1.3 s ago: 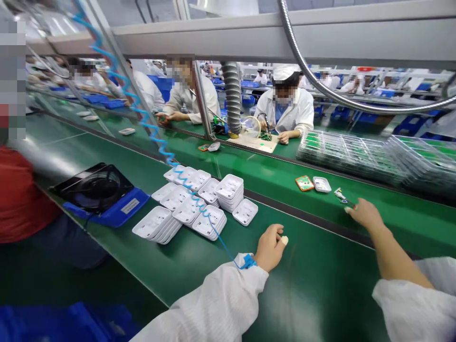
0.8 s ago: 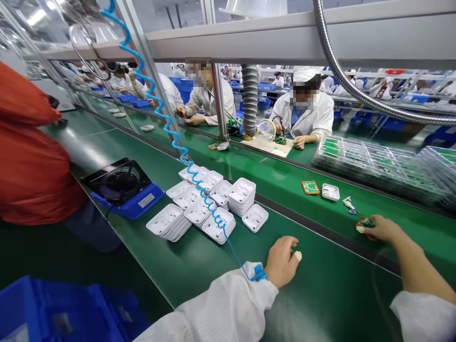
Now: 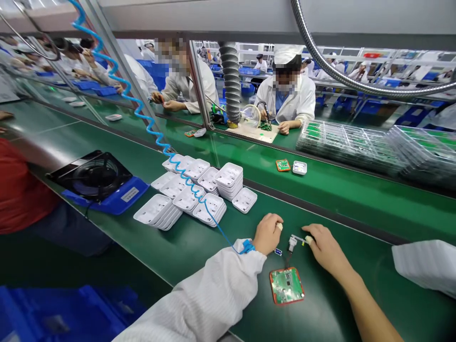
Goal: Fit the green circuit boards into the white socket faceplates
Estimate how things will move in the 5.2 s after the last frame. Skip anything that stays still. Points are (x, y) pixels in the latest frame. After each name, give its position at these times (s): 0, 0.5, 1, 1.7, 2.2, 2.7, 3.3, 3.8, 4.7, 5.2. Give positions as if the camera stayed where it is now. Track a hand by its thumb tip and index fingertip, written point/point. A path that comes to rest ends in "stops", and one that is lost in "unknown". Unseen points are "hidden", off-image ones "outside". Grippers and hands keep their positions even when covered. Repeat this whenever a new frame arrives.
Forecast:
green circuit board with orange rim: (286, 285) (287, 287) (287, 287) (288, 282) (293, 286) (290, 284) (295, 286) (284, 263) stops
left hand: (277, 225)/(282, 224) (278, 252)/(279, 248) (281, 253)/(286, 251) (288, 242)/(293, 244) (302, 251)/(297, 241) (300, 254)/(295, 246) (303, 256)/(299, 252) (291, 242)/(291, 236) (286, 241)/(289, 241) (285, 243)/(288, 243)
right hand: (312, 236)/(305, 229) (311, 242)/(305, 239) (308, 239)/(305, 238) (300, 230)/(297, 228) (296, 230)/(292, 227) (297, 230)/(293, 227) (294, 227)/(291, 224) (304, 239)/(299, 236) (300, 242)/(294, 245) (299, 242)/(294, 245)

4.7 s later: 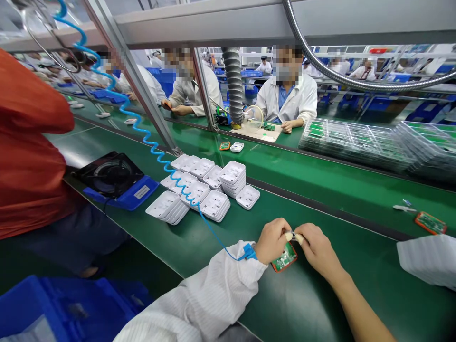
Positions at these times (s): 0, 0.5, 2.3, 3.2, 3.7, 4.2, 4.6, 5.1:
green circuit board with orange rim: (284, 257) (284, 258) (281, 247) (308, 281) (309, 272) (311, 271) hidden hidden
white socket faceplate: hidden hidden hidden (281, 228) (290, 239) (289, 244) (286, 240) (286, 241)
green circuit board with orange rim: (430, 223) (430, 223) (343, 227) (340, 229) stops
left hand: (287, 236)/(290, 235) (286, 237)/(289, 237) (271, 215)/(274, 211) (280, 221)/(281, 218) (283, 233)/(292, 219) (290, 232)/(295, 228) (284, 225)/(288, 224) (286, 225)/(291, 225)
right hand: (300, 236)/(295, 239) (300, 236)/(295, 239) (345, 211)/(354, 212) (305, 246)/(302, 242) (305, 237)/(299, 231) (301, 236)/(300, 229) (297, 235)/(295, 230) (294, 236)/(292, 237)

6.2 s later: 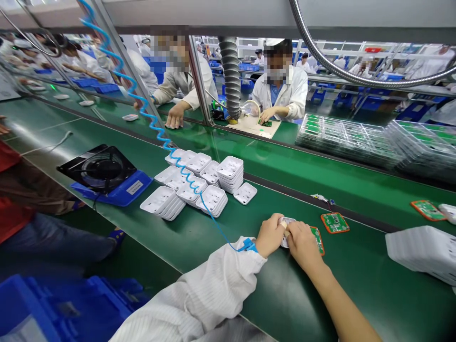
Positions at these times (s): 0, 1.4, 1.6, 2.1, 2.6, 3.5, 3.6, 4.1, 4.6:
green circuit board with orange rim: (316, 241) (320, 189) (313, 163) stops
white socket faceplate: (286, 233) (318, 171) (323, 163) stops
green circuit board with orange rim: (335, 222) (335, 222) (330, 222) (316, 254) (320, 253) (302, 256) (302, 256) (300, 254) (297, 254)
white socket faceplate: (245, 193) (245, 193) (245, 193) (245, 193) (245, 193) (245, 193) (245, 193) (245, 193) (255, 198)
left hand: (282, 223)/(286, 218) (281, 215)/(282, 206) (283, 218)/(286, 210) (295, 228)/(298, 225) (324, 228)/(322, 225) (300, 239)/(300, 236) (297, 238)/(299, 237) (290, 230)/(290, 223) (261, 206)/(260, 206)
right hand: (289, 231)/(287, 234) (319, 182)/(323, 180) (323, 200)/(323, 202) (319, 217)/(313, 210) (317, 210)/(312, 208) (311, 234)/(307, 238) (310, 235)/(306, 239) (306, 229)/(302, 218) (298, 226)/(297, 226)

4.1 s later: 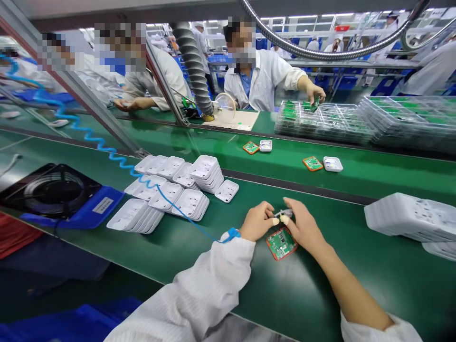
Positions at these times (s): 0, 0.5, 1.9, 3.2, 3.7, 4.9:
green circuit board with orange rim: (281, 243) (279, 245) (266, 247) (279, 225) (269, 214) (281, 172)
white socket faceplate: (227, 191) (236, 194) (263, 225) (259, 222) (254, 221) (280, 153)
left hand: (273, 221)/(273, 213) (242, 202)/(241, 201) (260, 215)/(268, 210) (261, 211)/(267, 206) (259, 210)/(266, 205) (261, 210)/(263, 201)
right hand: (287, 217)/(283, 207) (281, 215)/(280, 215) (274, 215)/(272, 212) (268, 220)/(266, 224) (271, 224)/(271, 225) (293, 169)/(300, 162)

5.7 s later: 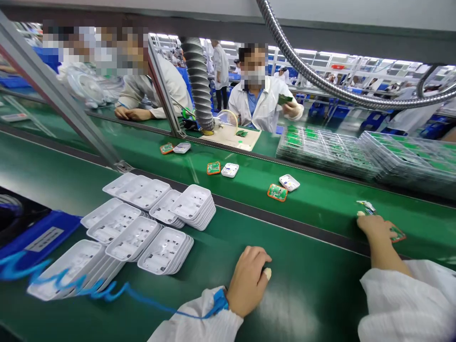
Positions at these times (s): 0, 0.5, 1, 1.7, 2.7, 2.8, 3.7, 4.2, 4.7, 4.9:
green circuit board with orange rim: (395, 234) (285, 235) (270, 293) outside outside outside (243, 334) (256, 330) outside outside
left hand: (264, 271)/(272, 265) (258, 265)/(266, 248) (244, 259)/(251, 242) (250, 274)/(252, 271) (263, 290)/(267, 288) (263, 290)/(267, 289) (240, 261)/(245, 254) (185, 198)/(190, 199) (255, 279)/(266, 255) (263, 286)/(269, 261)
right hand: (361, 213)/(372, 218) (278, 240)/(278, 238) (276, 264)/(272, 260) (271, 269)/(268, 270) (280, 287)/(274, 289) (280, 287)/(274, 290) (274, 273)/(281, 274) (271, 270)/(272, 271) (284, 284)/(274, 271) (284, 284)/(272, 272)

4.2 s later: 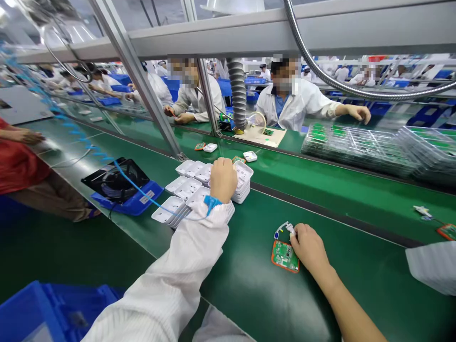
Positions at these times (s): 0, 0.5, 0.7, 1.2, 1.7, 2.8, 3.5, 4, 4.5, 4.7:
green circuit board with orange rim: (285, 256) (303, 267) (305, 268) (307, 268) (324, 248) (312, 238) (344, 222) (365, 212) (370, 193) (370, 193)
white socket faceplate: hidden (293, 238) (293, 241) (291, 245) (292, 243) (291, 239) (295, 245) (365, 189) (368, 179) (368, 179)
green circuit board with orange rim: (448, 232) (448, 232) (448, 232) (448, 232) (448, 232) (448, 232) (448, 232) (448, 232) (312, 183) (307, 198)
left hand: (235, 171)/(238, 172) (282, 237)/(291, 222) (289, 242)/(293, 226) (288, 235)/(291, 231) (288, 230)/(292, 230) (283, 228)/(288, 224) (291, 232)/(301, 230) (289, 230)/(292, 221) stops
right hand: (295, 234)/(296, 235) (306, 240)/(298, 232) (306, 241)/(296, 233) (300, 237)/(298, 233) (297, 242)/(293, 243) (298, 248)/(296, 245) (300, 250)/(296, 239) (364, 193)/(382, 190) (317, 196)/(328, 193) (312, 213)/(320, 208)

